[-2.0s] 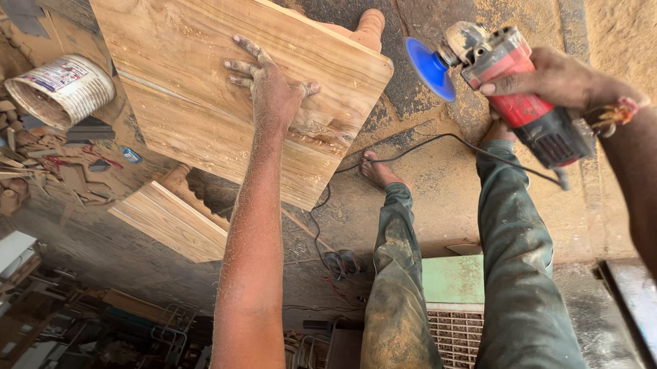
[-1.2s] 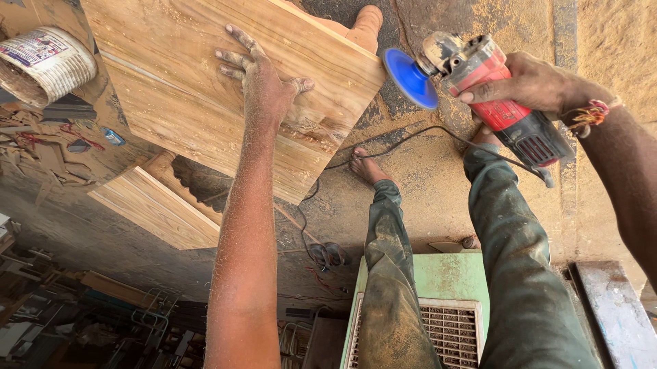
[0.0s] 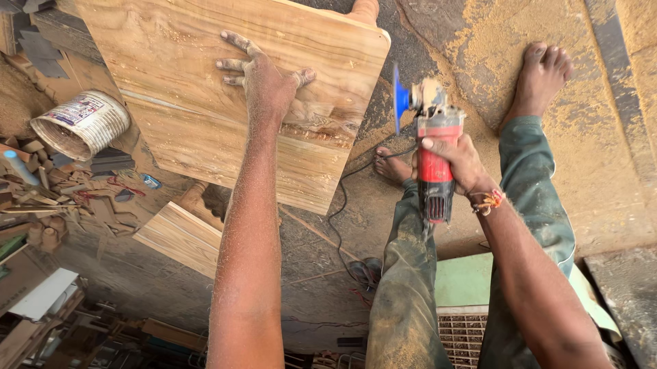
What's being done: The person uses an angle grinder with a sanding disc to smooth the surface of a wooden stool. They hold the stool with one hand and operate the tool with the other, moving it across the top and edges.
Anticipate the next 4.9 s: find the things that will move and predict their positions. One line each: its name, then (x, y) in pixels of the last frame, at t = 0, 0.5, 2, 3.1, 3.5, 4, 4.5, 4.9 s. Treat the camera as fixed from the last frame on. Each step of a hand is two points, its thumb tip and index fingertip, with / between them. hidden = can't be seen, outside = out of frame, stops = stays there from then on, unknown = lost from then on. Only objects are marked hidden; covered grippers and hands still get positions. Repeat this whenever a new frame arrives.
red angle grinder with blue sanding disc: (437, 144) (424, 146) (467, 127) (443, 113) (421, 148) (410, 147) (508, 99) (487, 87)
left hand: (310, 72)/(222, 42) (311, 70)/(217, 35) (310, 75)/(223, 39) (306, 75)/(229, 48) (313, 76)/(224, 41) (312, 75)/(223, 42) (314, 81)/(226, 45) (315, 86)/(224, 46)
right hand: (426, 141)/(419, 139) (413, 141)/(409, 140) (453, 125)/(449, 128) (436, 109)/(429, 105) (415, 142)/(408, 139) (402, 141)/(395, 138) (489, 99)/(487, 96) (471, 95)/(474, 90)

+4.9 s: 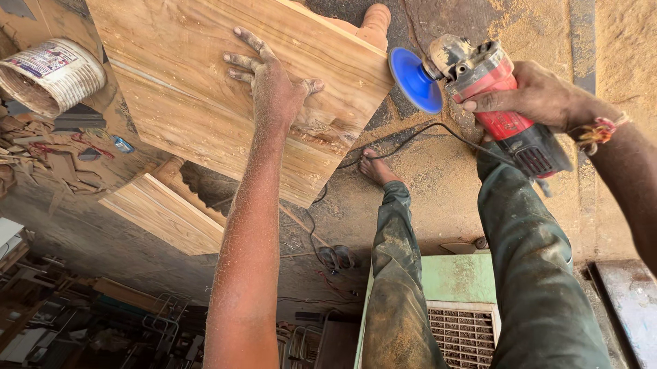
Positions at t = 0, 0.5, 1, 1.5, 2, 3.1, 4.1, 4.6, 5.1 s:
red angle grinder with blue sanding disc: (493, 100) (453, 153) (471, 116) (432, 149) (493, 95) (530, 83) (515, 83) (493, 85) (465, 146)
left hand: (322, 83)/(232, 34) (318, 75)/(229, 30) (314, 77)/(227, 35) (318, 74)/(238, 36) (316, 71)/(230, 31) (316, 77)/(225, 31) stops
right hand: (477, 107)/(479, 102) (440, 153)/(437, 151) (453, 118)/(456, 113) (425, 146)/(420, 141) (475, 106)/(477, 96) (502, 96)/(495, 88) (489, 96)/(496, 83) (473, 99)/(479, 93) (449, 146)/(447, 145)

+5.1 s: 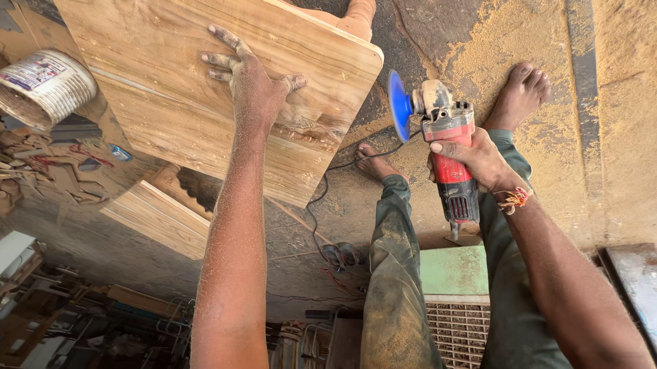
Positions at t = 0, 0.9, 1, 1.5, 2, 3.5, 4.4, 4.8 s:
red angle grinder with blue sanding disc: (450, 146) (457, 157) (469, 149) (483, 146) (494, 149) (345, 239) (272, 260) (278, 255)
wooden stool with turned legs: (221, 77) (221, 72) (226, 76) (216, 101) (186, 144) (252, 170) stops
left hand: (303, 77)/(208, 34) (291, 66)/(197, 29) (294, 46)/(213, 4) (311, 22)/(267, 35) (135, 167)/(153, 170) (412, 329)/(424, 269) (280, 294)/(297, 261) (285, 285)/(304, 259)
right hand: (435, 146)/(433, 144) (443, 156)/(444, 148) (454, 146)/(452, 137) (471, 145)/(470, 136) (477, 148)/(480, 142) (343, 283)/(338, 247) (289, 281)/(279, 264) (293, 278)/(284, 262)

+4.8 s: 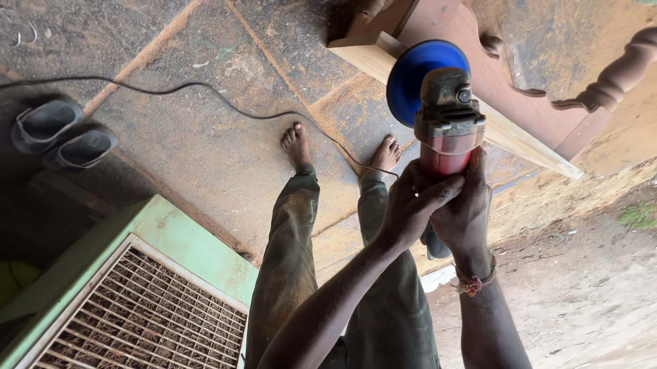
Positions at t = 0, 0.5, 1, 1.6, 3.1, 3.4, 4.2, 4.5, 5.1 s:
red angle grinder with blue sanding disc: (448, 141) (469, 134) (556, 190) (519, 157) (498, 100) (564, 141) (638, 219) (653, 199) (627, 174)
wooden stool with turned legs: (488, 82) (488, 82) (488, 82) (488, 82) (488, 82) (488, 82) (488, 82) (488, 82) outside
left hand: (456, 183)/(443, 173) (480, 184)/(469, 169) (563, 235)/(536, 217) (518, 205)/(507, 181) (492, 155)/(492, 137) (555, 191)/(540, 177) (581, 293)/(550, 259) (501, 130)/(498, 115) outside
right hand: (427, 176)/(456, 160) (439, 173)/(478, 155) (521, 216)/(550, 209) (514, 199)/(567, 161) (497, 155)/(544, 107) (554, 183)/(595, 158) (628, 250)/(627, 220) (632, 206)/(644, 188) (608, 179)/(626, 162)

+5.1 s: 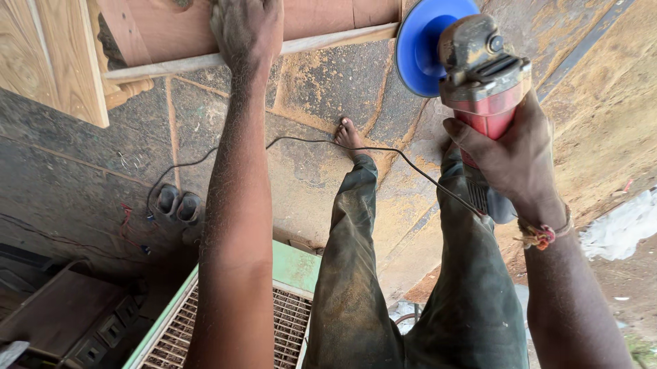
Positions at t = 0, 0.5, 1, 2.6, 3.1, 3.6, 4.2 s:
red angle grinder with blue sanding disc: (485, 108) (501, 110) (476, 116) (502, 126) (502, 118) (491, 119) (565, 119)
wooden stool with turned legs: (257, 26) (268, 23) (259, 22) hidden (262, 21) (267, 15) outside
left hand: outside outside/(256, 5) outside unknown
right hand: (453, 125)/(484, 93) (479, 114)/(476, 103) (449, 139)/(487, 98) (471, 149)/(510, 109) (481, 135)/(478, 111) (475, 136)/(466, 117) (544, 139)/(544, 109)

